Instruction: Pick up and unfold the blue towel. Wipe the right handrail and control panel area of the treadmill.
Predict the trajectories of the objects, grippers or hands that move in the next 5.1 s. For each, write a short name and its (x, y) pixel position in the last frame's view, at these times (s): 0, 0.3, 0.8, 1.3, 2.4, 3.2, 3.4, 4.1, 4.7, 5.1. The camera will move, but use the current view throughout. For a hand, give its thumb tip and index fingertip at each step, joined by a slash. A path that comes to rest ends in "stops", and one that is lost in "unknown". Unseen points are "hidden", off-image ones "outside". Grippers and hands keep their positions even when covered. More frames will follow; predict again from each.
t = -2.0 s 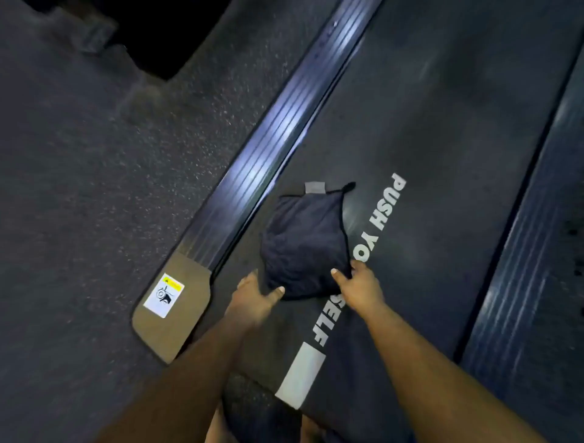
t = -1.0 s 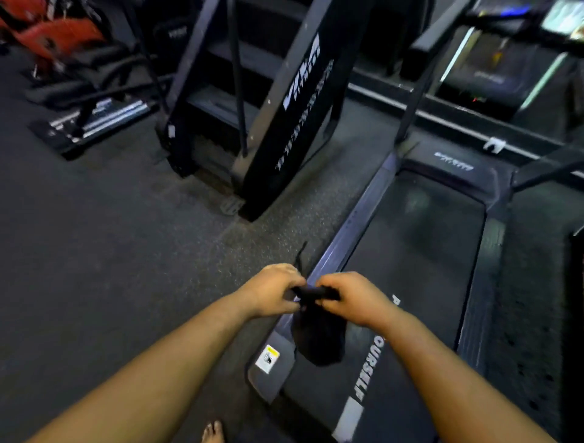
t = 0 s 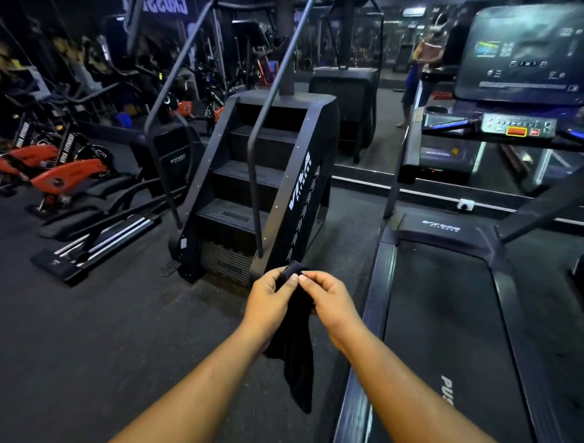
blue and dark grey towel: (294, 333) (291, 283) (291, 213) (330, 209) (409, 164) (404, 146) (408, 148) (407, 140) (411, 125) (409, 130)
left hand: (298, 280)/(299, 271) (289, 255)/(293, 236) (293, 185)/(296, 190) (328, 187)/(328, 188) (407, 141)/(413, 140) (397, 138)/(416, 132) (399, 136)/(421, 132) (402, 127)/(427, 124) (408, 103)/(432, 108) (400, 111)/(424, 113)
right hand: (300, 279)/(294, 279) (306, 247)/(301, 241) (315, 190)/(324, 184) (342, 190)/(352, 193) (391, 173)/(408, 153) (398, 149)/(418, 133) (402, 145)/(427, 138) (407, 135)/(425, 137) (415, 122)/(423, 124) (416, 124)/(420, 128)

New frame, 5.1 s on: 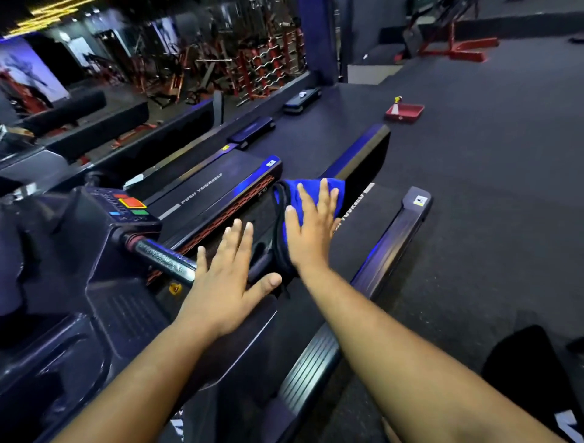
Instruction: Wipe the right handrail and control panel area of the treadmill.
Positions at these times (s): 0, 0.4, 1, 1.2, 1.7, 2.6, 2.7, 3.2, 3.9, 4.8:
blue and dark grey towel: (306, 219) (310, 206) (355, 155) (342, 180) (337, 181) (360, 156) (347, 172) (359, 172) (366, 153) (343, 180)
left hand: (273, 276)/(244, 223) (308, 245)/(277, 197) (323, 239)/(298, 192) (324, 237)/(299, 192) (318, 230)/(299, 194) (320, 229)/(303, 191) (320, 229)/(302, 192) (320, 230)/(301, 192) (321, 231)/(301, 193) (291, 275)/(257, 218)
right hand: (283, 218)/(292, 197) (307, 181)/(305, 181) (332, 146)/(337, 147) (323, 180)/(324, 165) (307, 186)/(315, 171) (336, 150)/(361, 135) (314, 175)/(345, 153) (348, 171)/(371, 171) (355, 137)/(360, 131) (321, 167)/(330, 157)

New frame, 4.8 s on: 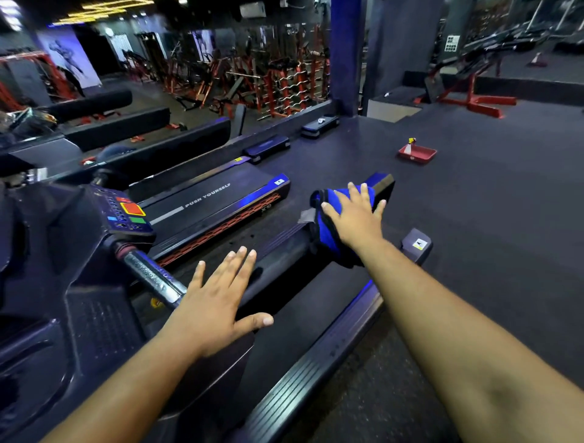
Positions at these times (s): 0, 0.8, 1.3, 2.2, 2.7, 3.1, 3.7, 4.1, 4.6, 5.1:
blue and dark grey towel: (341, 222) (260, 292) (326, 259) (372, 197) (375, 199) (360, 211) (300, 252) (236, 304) (128, 386) (57, 442)
left hand: (269, 317)/(247, 251) (238, 337)/(223, 261) (295, 308)/(280, 244) (328, 269)/(309, 217) (328, 270)/(309, 219) (325, 268)/(303, 218) (240, 330)/(205, 267) (162, 417)/(126, 339) outside outside
right hand: (321, 207)/(332, 196) (250, 295)/(268, 261) (331, 246)/(346, 250) (356, 178)/(363, 166) (365, 186)/(383, 168) (342, 202)/(353, 185) (271, 247)/(285, 234) (197, 316)/(213, 277) (55, 442)/(90, 355) outside/(28, 403)

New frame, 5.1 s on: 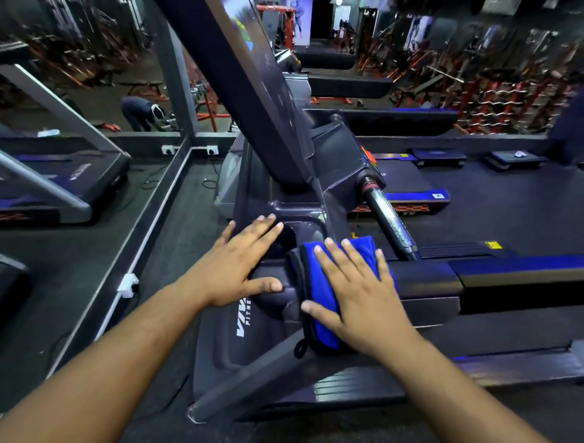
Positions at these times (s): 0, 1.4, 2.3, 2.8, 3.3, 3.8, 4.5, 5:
blue and dark grey towel: (338, 288) (257, 260) (291, 274) (294, 256) (291, 241) (250, 256) (253, 270) (313, 284)
left hand: (282, 284)/(278, 222) (201, 219)/(256, 201) (201, 216)/(255, 202) (204, 214)/(256, 203) (203, 213)/(256, 201) (201, 209)/(255, 201) (203, 219)/(255, 202) (254, 277)/(290, 217)
right hand: (305, 303)/(320, 251) (234, 247)/(261, 261) (266, 253)/(293, 228) (279, 235)/(290, 222) (248, 218)/(301, 207) (222, 241)/(249, 256) (224, 271)/(253, 238) (289, 277)/(318, 249)

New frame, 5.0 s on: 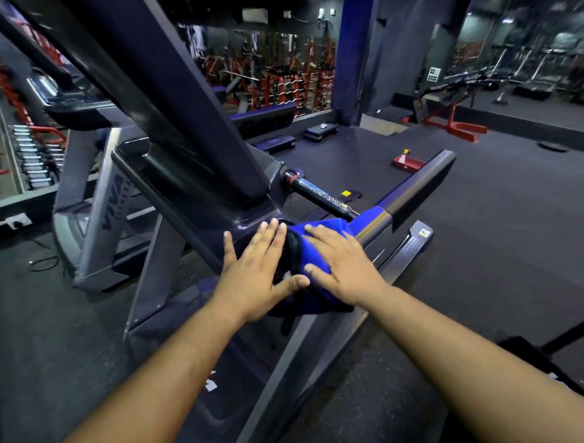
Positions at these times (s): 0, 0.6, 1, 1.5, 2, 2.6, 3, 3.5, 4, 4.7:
blue and dark grey towel: (324, 263) (367, 221) (361, 221) (321, 200) (316, 201) (307, 192) (350, 199) (387, 214) (380, 222) (400, 210)
left hand: (306, 276)/(281, 222) (362, 247)/(324, 207) (367, 247)/(323, 206) (361, 238)/(312, 202) (359, 234)/(307, 204) (357, 234)/(310, 204) (358, 233)/(311, 206) (362, 235)/(316, 206) (365, 234)/(321, 200) (424, 208)/(381, 179)
right hand: (307, 268)/(306, 238) (347, 210)/(344, 196) (337, 216)/(340, 191) (324, 217)/(310, 176) (323, 216)/(304, 179) (306, 210)/(293, 171) (349, 195)/(325, 197) (368, 198)/(358, 200) (366, 215)/(362, 208) (395, 211)/(388, 196)

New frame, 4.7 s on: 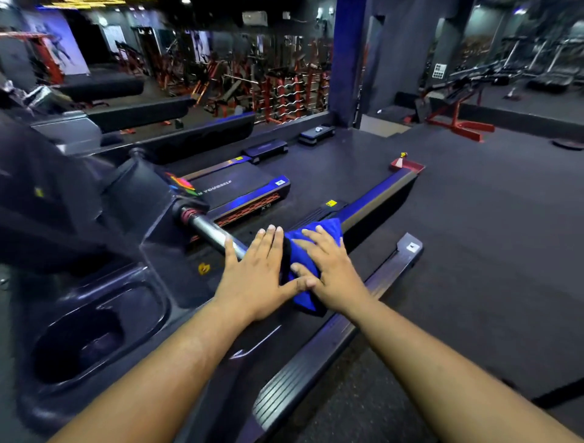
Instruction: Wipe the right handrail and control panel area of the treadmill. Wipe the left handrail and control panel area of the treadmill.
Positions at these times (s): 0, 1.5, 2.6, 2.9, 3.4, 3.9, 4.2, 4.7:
blue and dark grey towel: (312, 260) (406, 188) (388, 146) (389, 148) (394, 171) (388, 178) (381, 179) (380, 176)
left hand: (316, 273)/(282, 222) (411, 206)/(376, 176) (387, 131)/(385, 121) (388, 148)/(372, 150) (403, 157)/(386, 171) (388, 162)/(379, 194) (387, 162)/(384, 187) (386, 168)/(383, 186)
right hand: (301, 263)/(302, 240) (398, 176)/(399, 165) (390, 132)/(372, 139) (383, 137)/(379, 134) (392, 163)/(382, 172) (386, 174)/(379, 182) stops

